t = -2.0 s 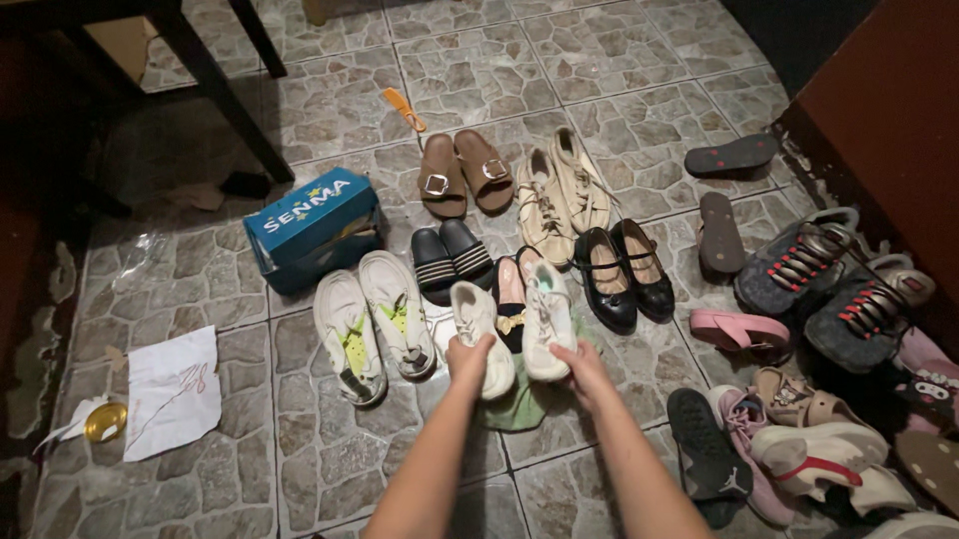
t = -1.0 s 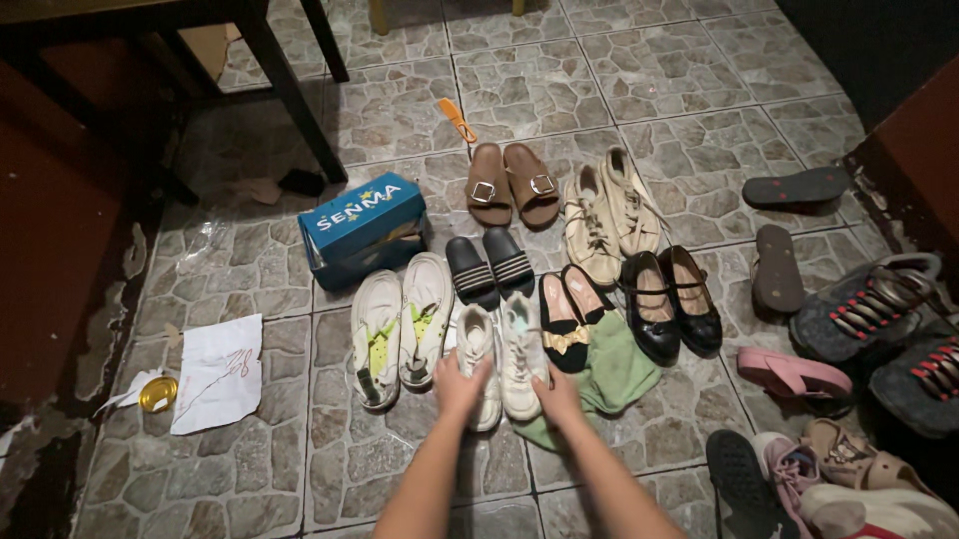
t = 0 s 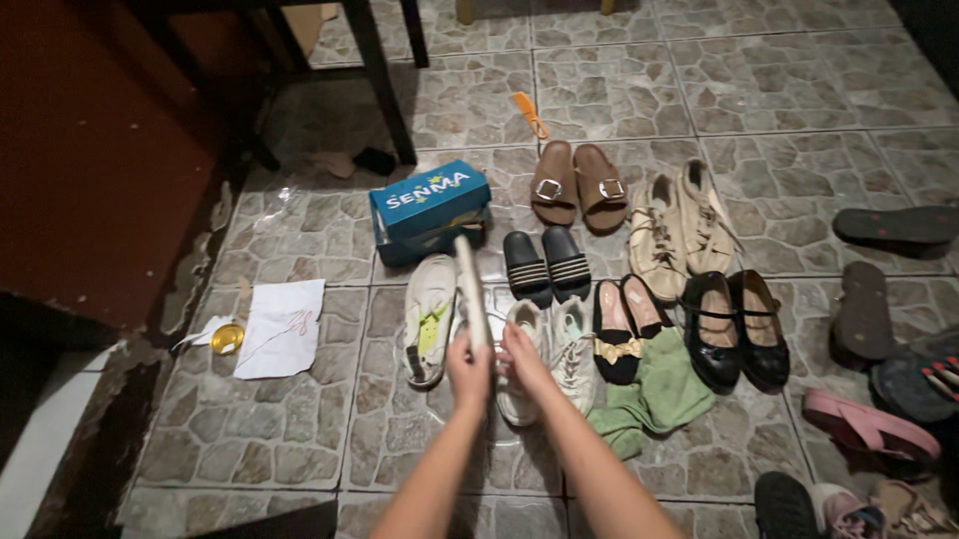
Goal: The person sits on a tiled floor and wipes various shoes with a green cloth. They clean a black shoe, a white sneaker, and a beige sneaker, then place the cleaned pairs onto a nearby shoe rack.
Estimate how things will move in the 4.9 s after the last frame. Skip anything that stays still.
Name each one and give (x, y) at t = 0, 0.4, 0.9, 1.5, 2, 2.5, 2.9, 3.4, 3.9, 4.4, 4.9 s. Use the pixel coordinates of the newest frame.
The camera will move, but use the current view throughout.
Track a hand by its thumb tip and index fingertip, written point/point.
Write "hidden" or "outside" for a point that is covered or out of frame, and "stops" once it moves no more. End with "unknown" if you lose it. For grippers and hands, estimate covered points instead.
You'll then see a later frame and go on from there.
white slip-on with neon insole: (474, 304) (515, 304) (550, 311) (649, 288) (675, 278) (643, 283) (617, 302) (657, 291) (907, 166) hidden hidden
white slip-on with neon insole: (429, 320) (429, 316) (441, 303) (590, 278) (637, 278) (603, 277) (646, 310) hidden hidden hidden hidden
left hand: (483, 348)/(473, 334) (440, 346)/(401, 335) (442, 329)/(435, 327) (580, 336)/(557, 306) (638, 349)/(614, 313) (617, 323)/(616, 311) (605, 315)/(610, 309) (659, 303)/(644, 290) (934, 160)/(904, 161) unknown
right hand: (508, 335)/(504, 332) (533, 324)/(518, 316) (579, 332)/(547, 332) (667, 326)/(645, 306) (647, 333)/(687, 305) (620, 349)/(657, 317) (668, 323)/(686, 308) (663, 310)/(677, 290) (910, 212)/(935, 173) unknown

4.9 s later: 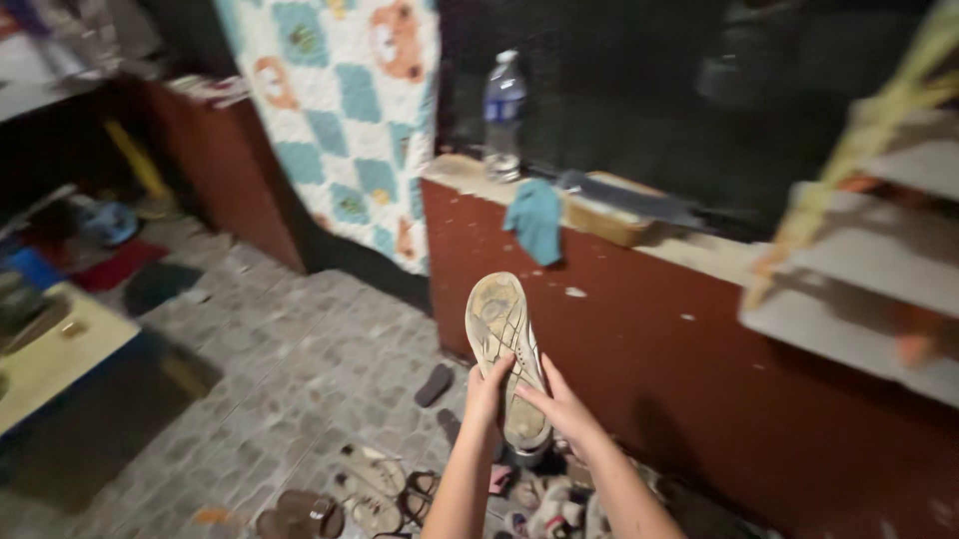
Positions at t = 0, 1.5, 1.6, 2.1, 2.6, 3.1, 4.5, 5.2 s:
white slip-on with neon insole: (506, 353) outside outside outside outside outside outside (943, 169)
white slip-on with neon insole: hidden outside outside outside outside (902, 252) hidden hidden
left hand: (509, 356)/(514, 349) outside outside outside outside outside/(916, 185) (895, 225)/(890, 176) (875, 258)/(884, 189)
right hand: (521, 385)/(537, 355) outside outside outside outside outside/(946, 193) (884, 219)/(922, 173) (883, 216)/(917, 170)

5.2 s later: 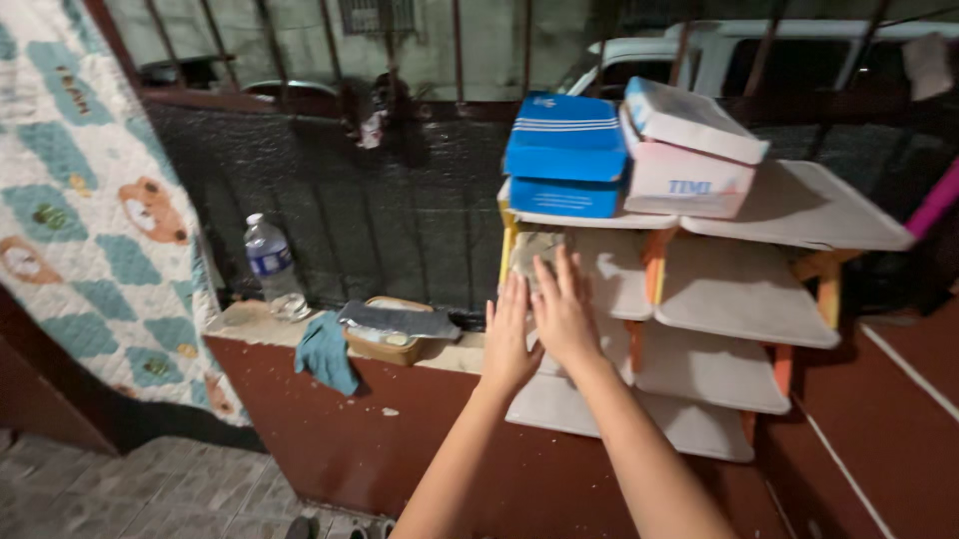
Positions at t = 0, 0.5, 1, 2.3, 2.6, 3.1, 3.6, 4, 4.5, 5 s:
white slip-on with neon insole: (535, 260) (487, 265) hidden hidden hidden hidden hidden hidden hidden hidden
left hand: (540, 330)/(519, 276) outside/(240, 493) outside outside outside outside outside outside outside outside
right hand: (533, 295)/(539, 255) (291, 465)/(280, 408) outside outside outside outside outside outside outside outside

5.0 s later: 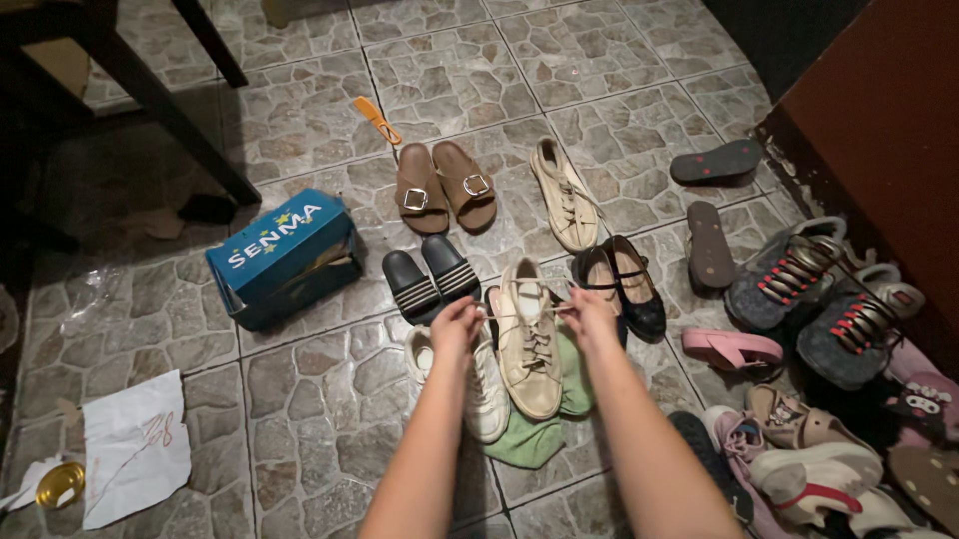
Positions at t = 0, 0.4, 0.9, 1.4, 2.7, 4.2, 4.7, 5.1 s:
left hand: (471, 309)/(470, 299) (469, 307)/(468, 297) (446, 309)/(442, 297) (544, 284)/(554, 268) (535, 324)/(533, 325) (538, 306)/(535, 303) (532, 308)/(533, 301) (540, 316)/(538, 305)
right hand: (576, 290)/(569, 288) (590, 290)/(581, 290) (601, 291)/(592, 290) (547, 294)/(542, 287) (540, 324)/(535, 306) (543, 309)/(539, 306) (544, 315)/(545, 312) (546, 311)/(547, 310)

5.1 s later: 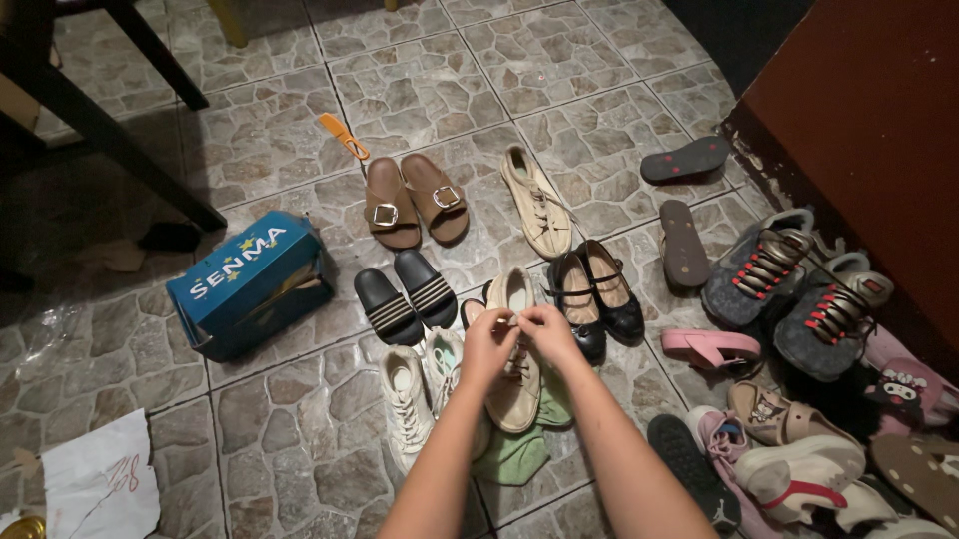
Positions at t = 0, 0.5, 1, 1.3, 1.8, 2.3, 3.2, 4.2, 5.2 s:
beige lace-up sneaker: (514, 356) (513, 354) (509, 352) (512, 347) (522, 337) (522, 288) (520, 286) (507, 345) (506, 331)
beige lace-up sneaker: (538, 202) (538, 202) (538, 202) (538, 202) (538, 202) (533, 186) (528, 185) (551, 333) (561, 352)
left hand: (512, 328)/(509, 317) (507, 321)/(503, 315) (480, 309)/(480, 308) (482, 309)/(476, 300) (546, 306)/(523, 262) (545, 301)/(521, 261) (542, 303)/(521, 264) (527, 355)/(520, 322) (559, 334)/(559, 316)
right hand: (520, 320)/(520, 320) (518, 319)/(516, 319) (520, 326)/(524, 324) (520, 318)/(528, 314) (536, 276)/(553, 226) (532, 243)/(547, 188) (527, 230)/(557, 185) (550, 374)/(583, 348) (576, 311)/(573, 319)

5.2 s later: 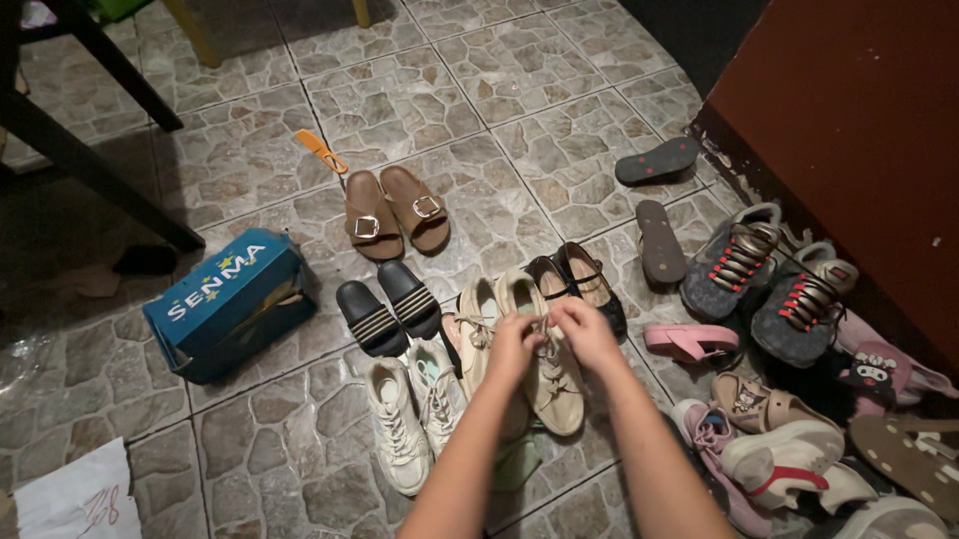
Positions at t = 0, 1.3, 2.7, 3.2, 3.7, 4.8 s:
beige lace-up sneaker: (542, 355) (506, 364) (491, 386) stops
left hand: (541, 338)/(540, 320) (488, 306)/(499, 305) (457, 344)/(456, 339) (476, 361)/(477, 351) (477, 349)/(475, 335) (472, 355)/(468, 349)
right hand: (556, 314)/(553, 322) (513, 332)/(510, 326) (485, 349)/(485, 356) (487, 360)/(478, 347) (487, 344)/(480, 351) (483, 346)/(476, 344)

